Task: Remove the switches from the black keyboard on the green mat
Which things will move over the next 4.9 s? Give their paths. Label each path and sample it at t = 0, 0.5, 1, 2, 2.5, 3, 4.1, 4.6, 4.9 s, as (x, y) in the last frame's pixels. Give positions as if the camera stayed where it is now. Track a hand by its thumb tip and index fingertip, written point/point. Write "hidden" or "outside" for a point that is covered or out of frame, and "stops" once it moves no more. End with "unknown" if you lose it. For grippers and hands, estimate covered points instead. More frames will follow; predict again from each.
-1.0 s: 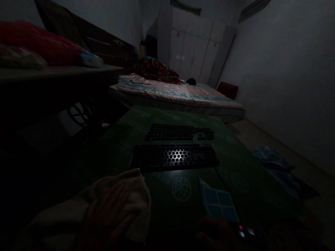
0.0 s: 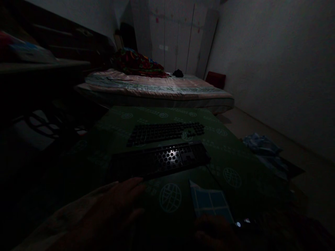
thin prying tool: hidden hidden (220, 150) (214, 150) (211, 150) (217, 150) hidden hidden hidden
left hand: (142, 202)/(149, 185) (197, 170)/(199, 164) (205, 161)/(205, 155) (204, 160)/(206, 151) (206, 161)/(206, 153) (208, 159)/(207, 153) (199, 146)/(200, 138) (202, 149)/(202, 141) (202, 149)/(203, 143)
right hand: (195, 234)/(194, 231) (228, 159)/(224, 167) (212, 144)/(211, 151) unknown

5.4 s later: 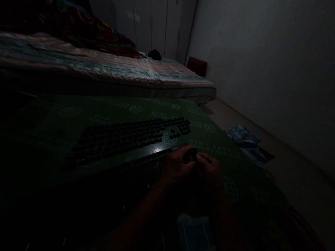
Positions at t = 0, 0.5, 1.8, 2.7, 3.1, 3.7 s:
black keycap: (194, 151) (195, 153) (197, 152) (198, 138) (195, 134) (191, 129)
left hand: (194, 163)/(196, 152) (195, 157)/(194, 158) (186, 154)/(186, 155) (184, 154)/(185, 157) stops
right hand: (196, 156)/(196, 157) (197, 157)/(196, 158) (196, 156)/(198, 159) (199, 142)/(200, 144) unknown

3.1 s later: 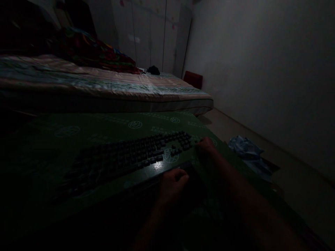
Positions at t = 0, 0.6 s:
black keycap: (198, 149) (194, 143)

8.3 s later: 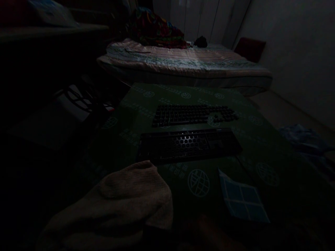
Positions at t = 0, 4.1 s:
blue checked cloth: (243, 199) (230, 192)
right hand: outside (239, 196)/(232, 190)

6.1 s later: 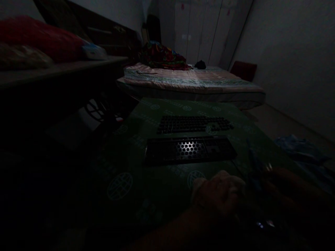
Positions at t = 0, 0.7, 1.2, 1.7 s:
beige towel: (215, 192) (238, 196) (227, 188) (227, 188)
blue checked cloth: (255, 169) (220, 149) (179, 152) (155, 149)
left hand: (233, 203)/(237, 194) (235, 198)/(234, 189) (182, 159)/(177, 146) (149, 148)/(153, 145)
right hand: (265, 181)/(257, 177) (228, 155)/(224, 156) (179, 155)/(178, 155) (193, 144)/(194, 146)

